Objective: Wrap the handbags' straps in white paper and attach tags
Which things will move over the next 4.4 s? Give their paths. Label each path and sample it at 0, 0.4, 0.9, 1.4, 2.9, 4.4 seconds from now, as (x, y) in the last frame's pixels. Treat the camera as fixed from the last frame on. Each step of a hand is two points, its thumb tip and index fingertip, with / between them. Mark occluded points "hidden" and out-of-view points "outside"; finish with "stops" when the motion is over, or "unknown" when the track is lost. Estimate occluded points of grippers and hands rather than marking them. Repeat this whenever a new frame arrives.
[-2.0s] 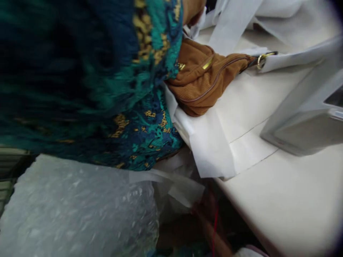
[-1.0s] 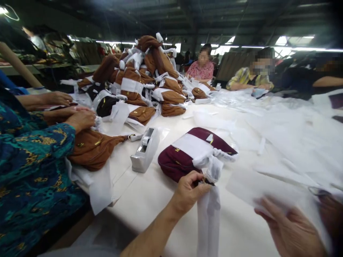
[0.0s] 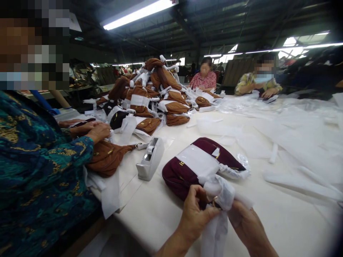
white wrapping paper sheet: (228, 194) (219, 194) (225, 187) (224, 187) (220, 194) (220, 197)
left hand: (220, 210)/(208, 193) (216, 202)/(210, 190) (223, 195)/(217, 181) (224, 191)/(218, 181) (224, 207)/(225, 196) (218, 210)/(223, 196)
right hand: (227, 196)/(218, 193) (226, 197)/(214, 190) (220, 200)/(216, 192) (234, 197)/(231, 203) (226, 197)/(223, 194) (230, 192)/(220, 194)

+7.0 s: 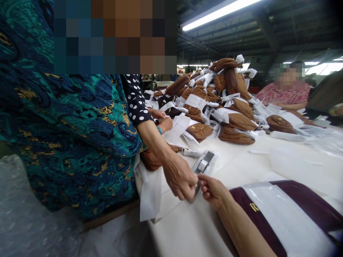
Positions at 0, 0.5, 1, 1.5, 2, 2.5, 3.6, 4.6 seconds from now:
maroon handbag with paper-wrapped strap: hidden hidden hidden (289, 225) (292, 226) (294, 225) (290, 223) (302, 227)
piece of clear tape: (200, 173) (186, 191) (246, 244) outside outside hidden hidden hidden
right hand: (198, 174)/(200, 177) (186, 188)/(184, 194) outside outside outside outside outside outside

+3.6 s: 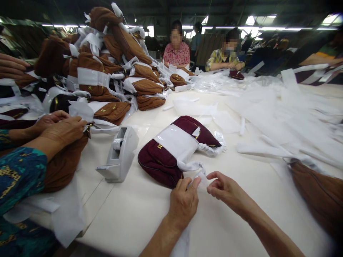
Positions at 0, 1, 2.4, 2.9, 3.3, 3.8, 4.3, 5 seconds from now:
white wrapping paper sheet: (194, 180) (184, 178) (201, 179) (204, 181) (202, 181) (201, 180) (202, 177) (204, 177)
left hand: (193, 191)/(200, 177) (186, 184)/(182, 167) (200, 182)/(198, 176) (200, 181)/(201, 180) (203, 187)/(203, 179) (199, 185)/(200, 178) (199, 186)/(201, 182) (203, 194)/(201, 178)
right hand: (209, 188)/(207, 183) (192, 170)/(188, 171) (210, 189)/(209, 181) (207, 194)/(211, 182) (208, 195)/(204, 183) (205, 190)/(205, 178) (201, 182)/(203, 178) (201, 182)/(207, 186)

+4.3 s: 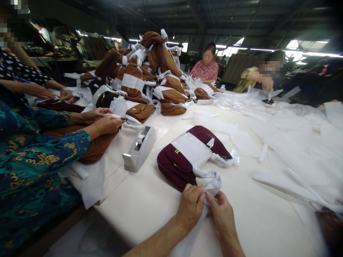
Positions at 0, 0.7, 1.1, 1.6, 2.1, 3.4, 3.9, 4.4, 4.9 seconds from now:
white wrapping paper sheet: (210, 188) (211, 189) (211, 190) (210, 191) (206, 190) (215, 191) (216, 191) (214, 190) (212, 191)
left hand: (205, 195)/(208, 193) (208, 204)/(209, 189) (205, 200)/(209, 189) (208, 203)/(211, 190) (206, 199)/(204, 185) (212, 186)/(214, 185) (212, 192)/(217, 190) (211, 197)/(214, 194) (214, 196)/(212, 195)
right hand: (208, 193)/(210, 190) (207, 193)/(213, 199) (210, 194)/(210, 192) (212, 193)/(210, 192) (209, 188)/(210, 196) (219, 206)/(221, 191) (221, 205)/(210, 197) (222, 202)/(216, 199) (216, 194)/(222, 194)

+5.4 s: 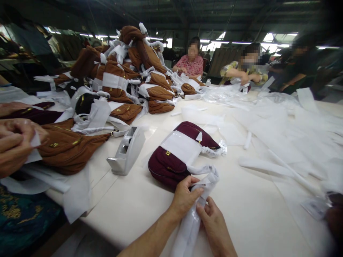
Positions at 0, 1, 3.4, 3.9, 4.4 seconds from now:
white wrapping paper sheet: (204, 188) (204, 187) hidden hidden (190, 184)
piece of clear tape: hidden hidden (114, 156) (102, 178) (195, 179)
right hand: (197, 202)/(197, 196) (206, 187)/(205, 185) (119, 154)/(117, 154) (101, 175)/(107, 178) (189, 183)/(194, 193)

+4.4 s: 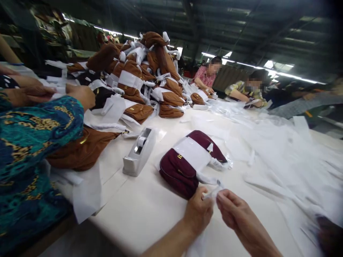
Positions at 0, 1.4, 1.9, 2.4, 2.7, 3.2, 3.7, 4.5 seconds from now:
piece of clear tape: (218, 190) (215, 194) (219, 200) hidden hidden hidden hidden hidden
right hand: (213, 193)/(215, 204) (216, 199)/(221, 207) (221, 207)/(222, 202) (219, 200)/(221, 198) (219, 195)/(212, 191) (218, 194)/(211, 187) (217, 198)/(209, 190) (232, 197)/(220, 189)

